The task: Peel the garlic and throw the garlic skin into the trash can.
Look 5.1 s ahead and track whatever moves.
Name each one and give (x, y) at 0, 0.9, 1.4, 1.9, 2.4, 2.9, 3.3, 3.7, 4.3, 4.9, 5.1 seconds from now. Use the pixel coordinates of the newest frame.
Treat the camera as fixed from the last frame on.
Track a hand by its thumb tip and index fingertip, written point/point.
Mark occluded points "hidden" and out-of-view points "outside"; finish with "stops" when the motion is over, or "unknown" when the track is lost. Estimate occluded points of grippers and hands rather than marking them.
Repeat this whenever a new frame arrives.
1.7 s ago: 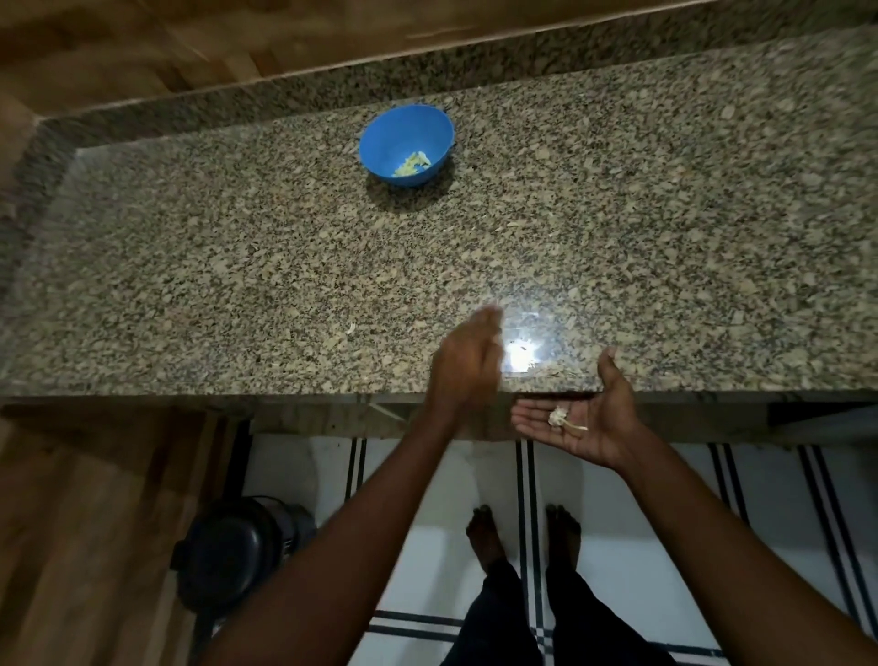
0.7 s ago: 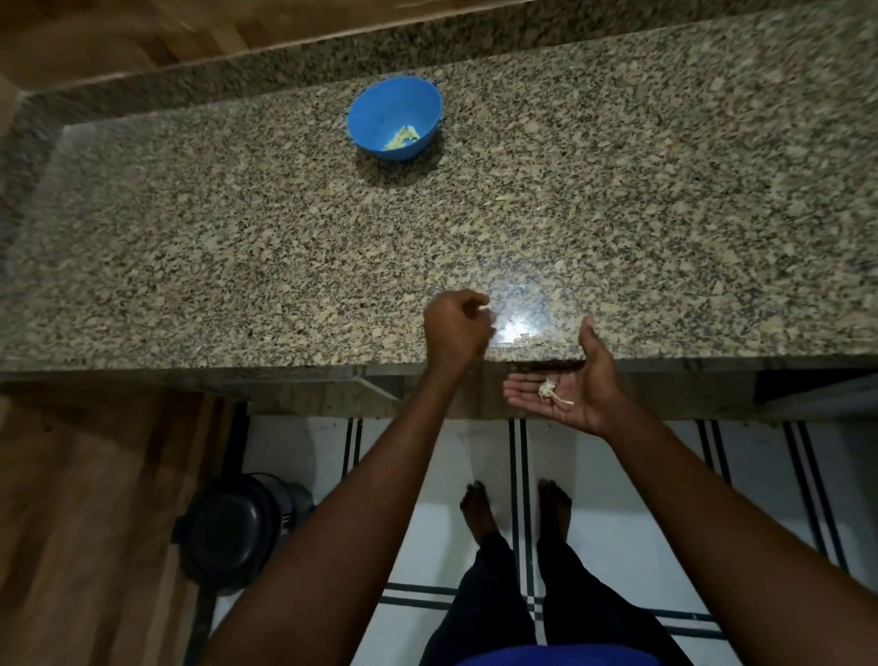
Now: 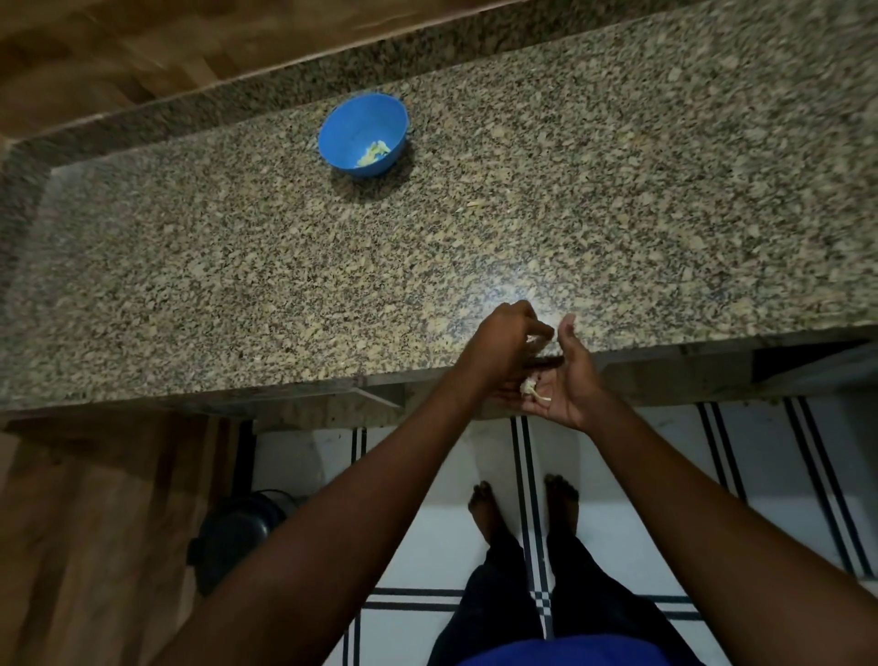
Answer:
left hand: (541, 350)/(543, 337) (530, 354)/(537, 358) (540, 359)/(547, 346) (515, 344)/(526, 346) (534, 369)/(529, 354) (463, 364)/(464, 342) (507, 357)/(511, 349) (514, 357)/(513, 357) (512, 343)/(496, 306) (512, 331)/(519, 323) (529, 362)/(540, 347)

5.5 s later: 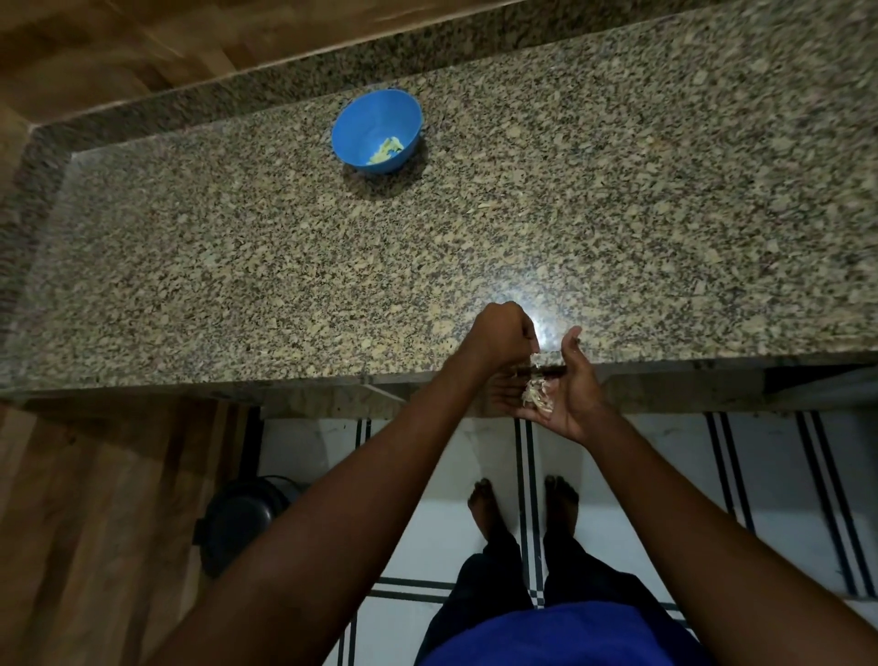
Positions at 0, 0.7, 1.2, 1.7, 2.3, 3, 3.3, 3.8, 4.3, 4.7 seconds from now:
left hand: (522, 345)/(530, 347) (520, 379)/(509, 336) (477, 351)/(488, 342) (502, 357)/(513, 359) (530, 389)/(531, 385) (518, 394)/(529, 369) (468, 344)/(477, 328) (464, 349)/(473, 333) (465, 344)/(476, 330) (461, 350)/(477, 341)
right hand: (566, 326)/(497, 374) (564, 327)/(513, 354) (568, 327)/(501, 380) (560, 328)/(497, 374) (565, 328)/(510, 365) (556, 330)/(499, 371) (548, 333)/(499, 386) (541, 338)/(499, 386) (531, 353)/(502, 386) (527, 366)/(502, 386)

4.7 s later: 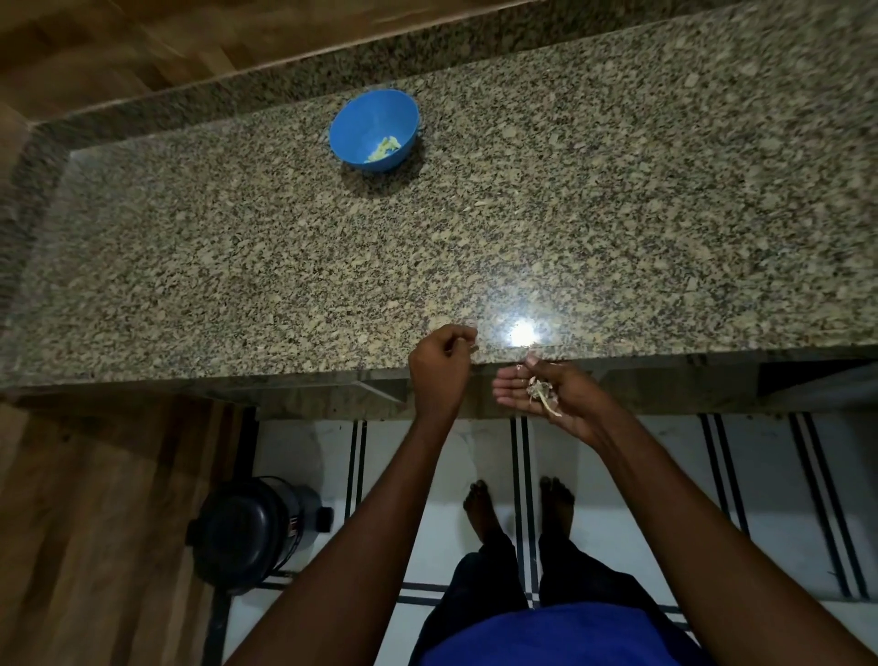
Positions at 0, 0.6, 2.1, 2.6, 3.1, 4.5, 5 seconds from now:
bunch of garlic skins: (542, 393) (506, 378) (78, 573) (181, 543) hidden hidden hidden
left hand: (457, 344)/(473, 335) (414, 343)/(432, 336) outside (135, 576)/(152, 561) unknown
right hand: (522, 360)/(497, 380) (481, 350)/(455, 374) (55, 572)/(64, 592) (161, 528)/(178, 543) (229, 504)/(239, 514) (67, 413)/(70, 441) (379, 219)/(359, 239)

